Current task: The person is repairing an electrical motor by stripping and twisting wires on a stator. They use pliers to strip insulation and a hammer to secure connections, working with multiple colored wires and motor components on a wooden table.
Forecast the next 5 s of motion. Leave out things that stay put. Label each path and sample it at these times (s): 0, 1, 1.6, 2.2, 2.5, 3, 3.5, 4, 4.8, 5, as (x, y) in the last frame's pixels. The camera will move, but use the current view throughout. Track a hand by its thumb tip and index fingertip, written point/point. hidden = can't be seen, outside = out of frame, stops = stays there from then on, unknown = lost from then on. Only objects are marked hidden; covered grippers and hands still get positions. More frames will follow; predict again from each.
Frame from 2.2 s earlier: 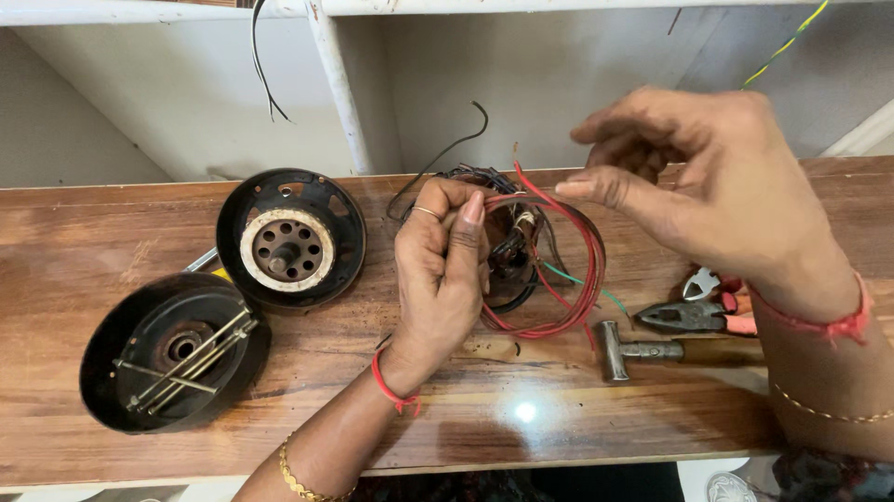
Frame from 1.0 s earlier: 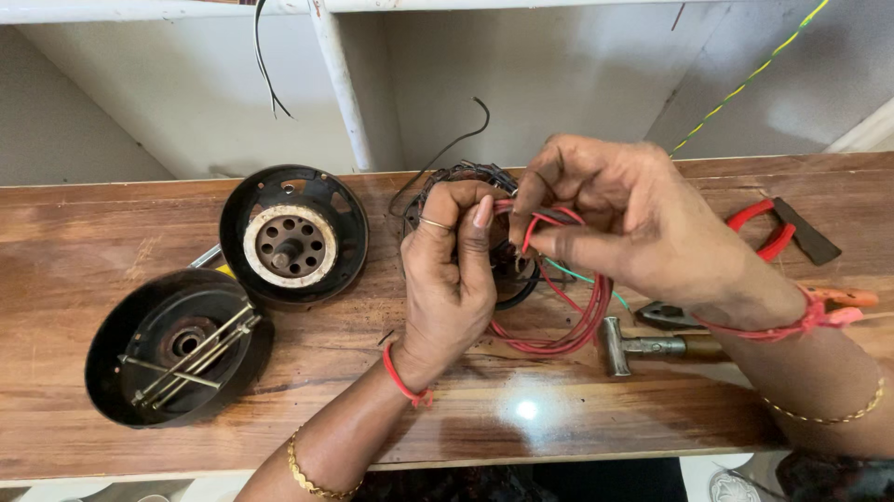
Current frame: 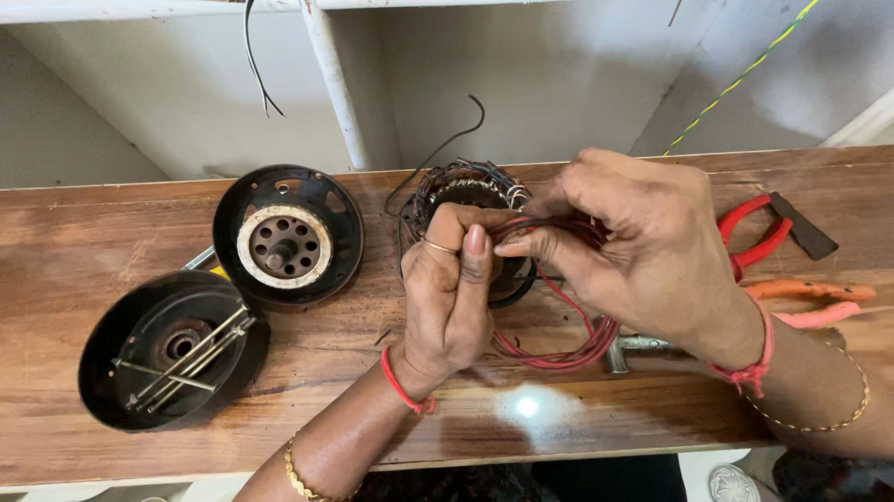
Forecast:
coil of red wire: (550, 293) (540, 311) (538, 304) (531, 220) (525, 224) (531, 239) (386, 259) (244, 276) (150, 332) (162, 344)
left hand: (477, 225)/(504, 224) (499, 205)/(485, 251) (500, 212)/(501, 236) (480, 205)/(433, 149) (475, 195)/(451, 152) (486, 202)/(482, 187) (361, 215)/(354, 193) (178, 218)/(165, 195) (108, 287)/(104, 281) (105, 304)/(81, 297)
right hand: (522, 238)/(541, 215) (520, 262)/(535, 239) (522, 260)/(534, 236) (552, 162)/(537, 121) (536, 173)/(527, 127) (536, 183)/(542, 164) (612, 170)/(609, 118) (602, 181)/(602, 172) (583, 194)/(577, 190) (596, 181)/(584, 191)

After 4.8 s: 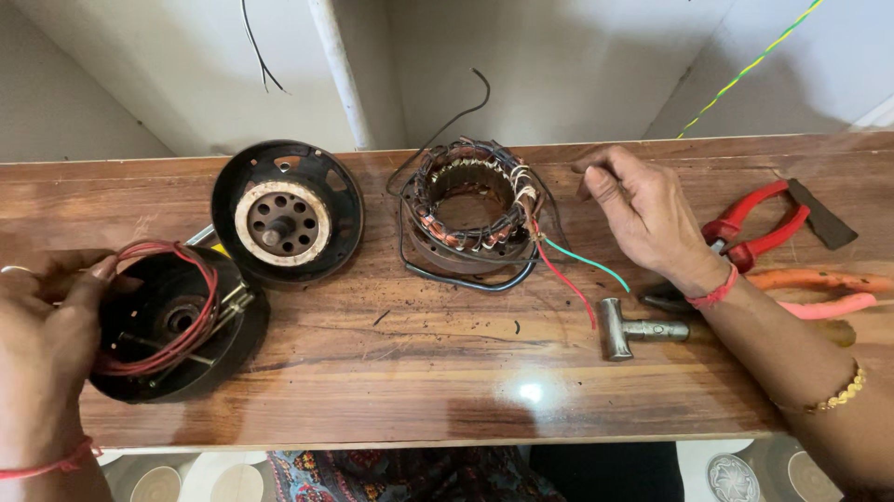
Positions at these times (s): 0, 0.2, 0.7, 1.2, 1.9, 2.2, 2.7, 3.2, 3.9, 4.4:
motor stator with copper windings and lead wires: (469, 205) (469, 205) (469, 205) (478, 197) (505, 212) (506, 212) (512, 199) (501, 197) (510, 215) (508, 213)
left hand: (108, 262)/(104, 255) (106, 278)/(83, 271) (458, 191)/(438, 147) (443, 153)/(434, 146) (441, 162)/(441, 155) (443, 166)/(444, 161) (450, 170)/(451, 171) (433, 160)/(441, 151) (453, 172)/(442, 198) (454, 170)/(454, 184)
right hand: (589, 171)/(583, 168) (602, 157)/(590, 168) (577, 135)/(572, 131) (578, 148)/(556, 156) (602, 125)/(562, 149) (587, 146)/(557, 164) (574, 157)/(554, 166) (578, 146)/(555, 161) (576, 155)/(566, 162) (583, 163)/(577, 146)

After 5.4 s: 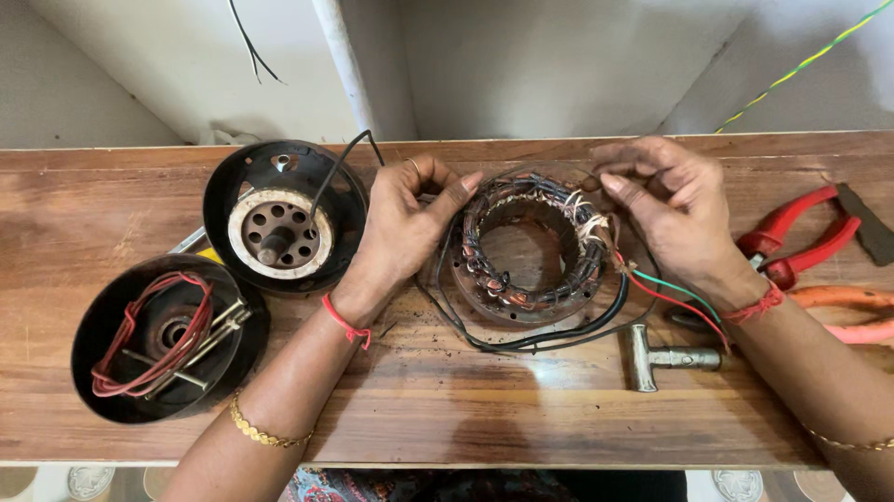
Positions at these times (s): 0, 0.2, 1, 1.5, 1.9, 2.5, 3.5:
left hand: (472, 180)/(462, 198) (476, 183)/(468, 203) (458, 182)/(443, 192) (505, 208)/(502, 155) (496, 220)/(509, 171) (493, 217)/(508, 165) (488, 189)/(508, 164)
right hand: (607, 180)/(599, 157) (617, 173)/(613, 153) (644, 161)/(644, 152) (593, 193)/(565, 163) (605, 201)/(572, 179) (617, 209)/(576, 189) (617, 208)/(579, 192)

